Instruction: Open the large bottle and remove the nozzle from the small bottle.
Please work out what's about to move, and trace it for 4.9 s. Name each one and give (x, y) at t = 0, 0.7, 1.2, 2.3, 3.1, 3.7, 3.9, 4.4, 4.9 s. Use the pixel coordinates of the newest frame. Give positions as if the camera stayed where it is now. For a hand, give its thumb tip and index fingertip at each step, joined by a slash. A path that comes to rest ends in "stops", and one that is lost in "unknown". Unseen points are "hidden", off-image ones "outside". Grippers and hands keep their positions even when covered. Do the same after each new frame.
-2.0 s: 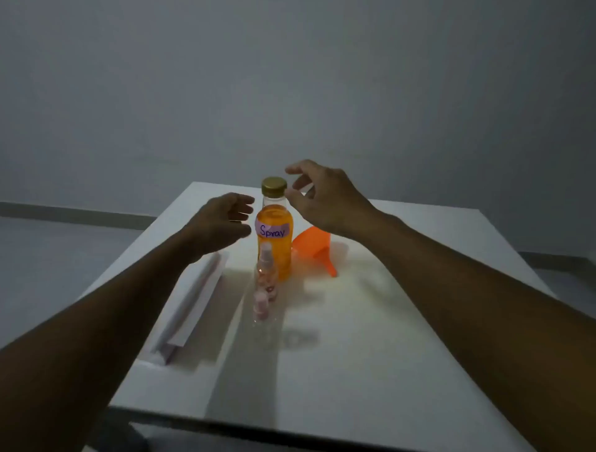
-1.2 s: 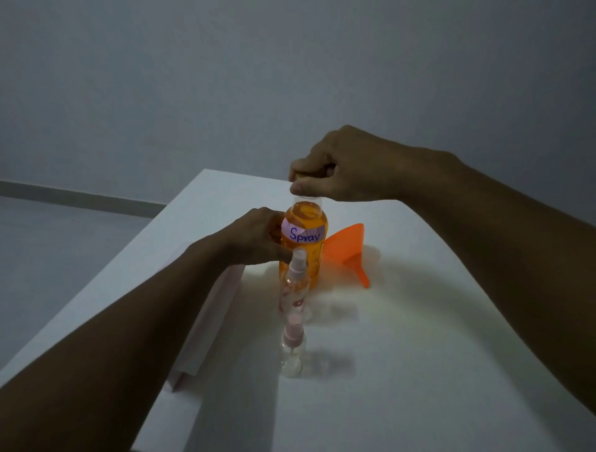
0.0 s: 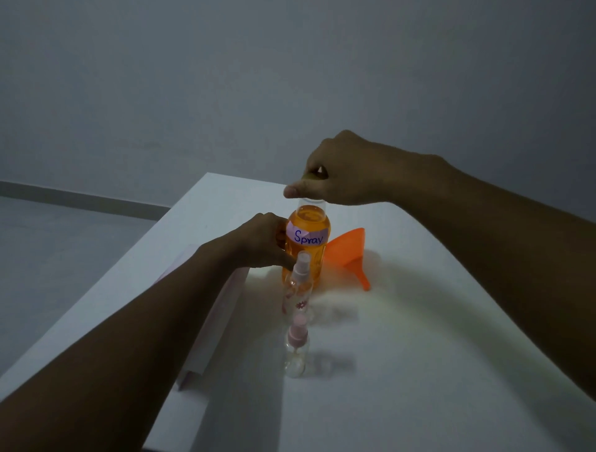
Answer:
gold bottle cap: (314, 179) (348, 304) stops
small clear bottle with red pattern: (298, 297) (298, 297) (299, 292) (453, 338) (450, 358) (453, 363) (464, 363) (587, 358) outside
pale pink spray nozzle with tube: (302, 266) (302, 266) (301, 264) (503, 329) (495, 356) (521, 354) (557, 351) outside outside
left hand: (304, 261)/(306, 241) (300, 266)/(304, 242) (287, 302)/(294, 273) (482, 378)/(461, 317) (474, 378)/(457, 337) (472, 379)/(457, 351) (484, 383)/(465, 359) outside/(581, 352) outside/(593, 343)
right hand: (286, 193)/(313, 186) (343, 312)/(355, 308) (365, 321)/(370, 291) (502, 341)/(484, 332) (500, 355)/(488, 343) (518, 367)/(508, 338) (571, 365)/(565, 342) outside outside

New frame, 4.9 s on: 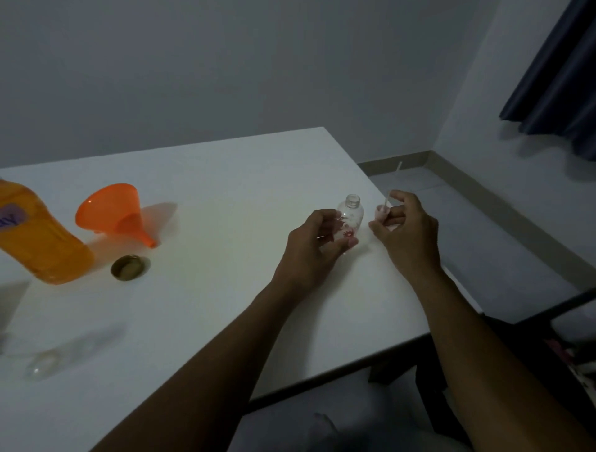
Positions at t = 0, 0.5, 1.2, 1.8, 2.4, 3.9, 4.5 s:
small plain clear bottle: (28, 356) (28, 356) (62, 329) (162, 298) (159, 307) (175, 288) (236, 268)
pink spray nozzle with tube: outside outside (53, 298) (208, 286) (209, 285) (266, 247) (271, 235)
left hand: (354, 242)/(337, 215) (233, 303)/(232, 276) (85, 322)/(68, 308) (178, 313)/(170, 270) (173, 312)/(176, 280) (187, 310)/(183, 273) (253, 287)/(238, 258)
right hand: (376, 215)/(393, 195) (349, 276)/(339, 260) (223, 312)/(226, 272) (197, 291)/(200, 274) (200, 277)/(206, 278) (267, 256)/(253, 232) (270, 234)/(270, 231)

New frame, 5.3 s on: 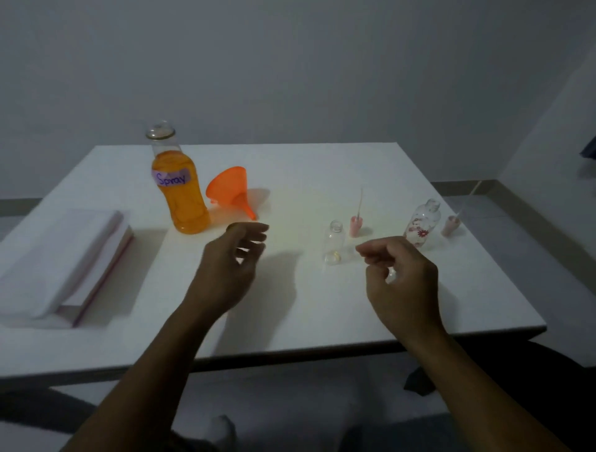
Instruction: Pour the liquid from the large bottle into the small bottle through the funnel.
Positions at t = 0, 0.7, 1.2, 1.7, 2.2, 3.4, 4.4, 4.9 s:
large glass bottle labeled Spray: (177, 184) (177, 182) (171, 183) (199, 197) (240, 206) (259, 170) (266, 163) (266, 164)
orange plastic funnel: (230, 189) (230, 189) (233, 168) (329, 147) (349, 174) (349, 192) stops
left hand: (262, 245)/(266, 225) (197, 191)/(163, 172) (189, 190)/(157, 172) (220, 212)/(191, 176) (257, 220)/(230, 181) (253, 200)/(261, 138) (249, 190)/(269, 128) (249, 190)/(269, 129)
right hand: (375, 264)/(361, 248) (220, 201)/(254, 170) (208, 173)/(251, 148) (313, 161)/(358, 121) (333, 191)/(374, 147) (335, 215)/(369, 165) stops

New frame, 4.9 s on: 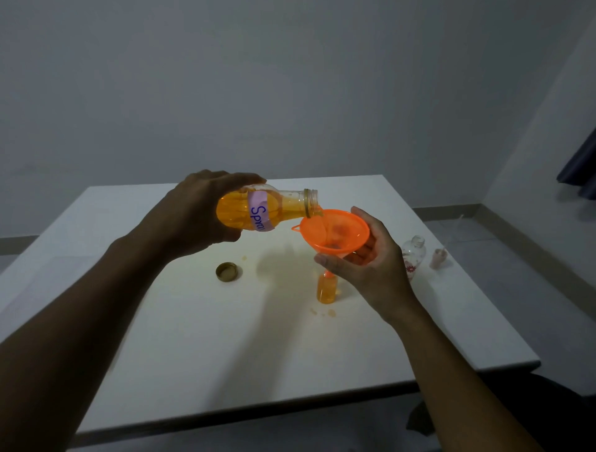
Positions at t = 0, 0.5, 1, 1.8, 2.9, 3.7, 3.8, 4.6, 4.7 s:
large glass bottle labeled Spray: (254, 210) (256, 213) (259, 216) (263, 209) (358, 181) stops
orange plastic funnel: (334, 235) (333, 232) (337, 223) (356, 202) (441, 197) (429, 209) stops
left hand: (238, 235)/(256, 177) (246, 239)/(257, 182) (259, 247)/(256, 190) (271, 234)/(259, 179) (358, 207)/(355, 154) (343, 212)/(366, 156) (341, 210)/(365, 156) (341, 205)/(364, 152) (341, 205)/(364, 152)
right hand: (320, 258)/(353, 208) (322, 255)/(352, 205) (326, 245)/(356, 196) (348, 220)/(379, 176) (428, 213)/(464, 176) (414, 230)/(447, 191) stops

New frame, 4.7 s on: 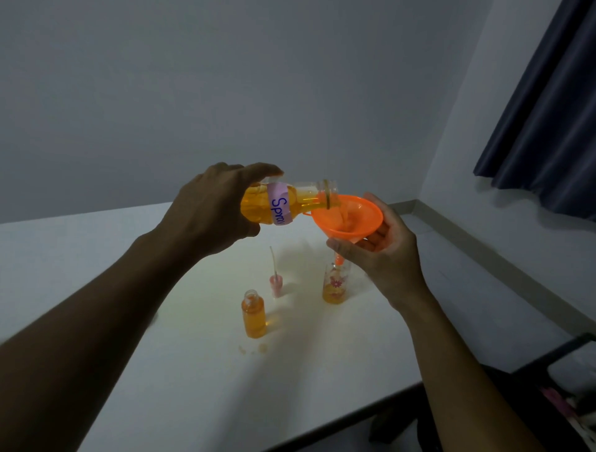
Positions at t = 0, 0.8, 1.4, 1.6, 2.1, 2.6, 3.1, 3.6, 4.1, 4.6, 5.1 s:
large glass bottle labeled Spray: (271, 203) (271, 203) (272, 202) (274, 202) (273, 203) (271, 204) (267, 204) (256, 215) (234, 219) (70, 231) (52, 268)
orange plastic funnel: (346, 220) (347, 220) (347, 218) (347, 218) (346, 218) (346, 216) (347, 215) (354, 206) (357, 206) (182, 192) (138, 253)
left hand: (256, 226)/(273, 166) (253, 226)/(275, 165) (255, 224)/(276, 166) (256, 223)/(278, 164) (256, 224)/(277, 165) (257, 230)/(274, 168) (266, 238)/(265, 173) (264, 245)/(251, 182) (243, 247)/(225, 184) (96, 246)/(49, 203) (77, 273)/(22, 244)
right hand: (334, 242)/(364, 197) (334, 242)/(365, 196) (335, 242)/(366, 195) (335, 242)/(365, 195) (334, 242)/(365, 196) (334, 240)/(365, 193) (335, 233)/(371, 189) (337, 226)/(377, 183) (347, 217)/(382, 184) (165, 212)/(223, 159) (112, 270)/(160, 222)

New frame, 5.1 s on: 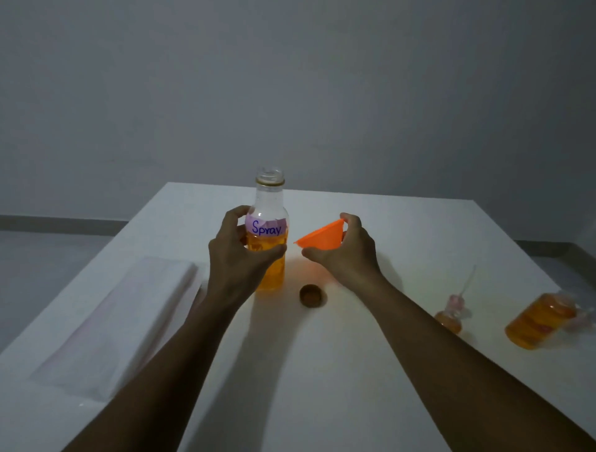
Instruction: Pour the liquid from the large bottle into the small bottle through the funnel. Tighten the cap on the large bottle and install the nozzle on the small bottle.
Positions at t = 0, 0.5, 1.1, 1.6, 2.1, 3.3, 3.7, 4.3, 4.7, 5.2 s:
gold bottle cap: (311, 295) (311, 295) (311, 295) (309, 274) (265, 180) (263, 182) (266, 183) (260, 179) stops
orange plastic funnel: (325, 237) (312, 249) stops
left hand: (285, 243)/(251, 207) (283, 251)/(247, 214) (279, 267)/(252, 241) (278, 270)/(254, 245) (275, 269)/(256, 246) (278, 271)/(259, 250) (278, 271)/(261, 250) (280, 265)/(260, 247) (277, 287)/(258, 267) (463, 349)/(429, 300)
right hand: (302, 246)/(342, 211) (292, 261)/(331, 223) (332, 247)/(339, 236) (299, 255)/(294, 243) (260, 191)/(250, 165) (247, 179)/(284, 181) (241, 189)/(273, 184) (251, 176)/(287, 192) (441, 243)/(428, 237) (468, 312)/(474, 296)

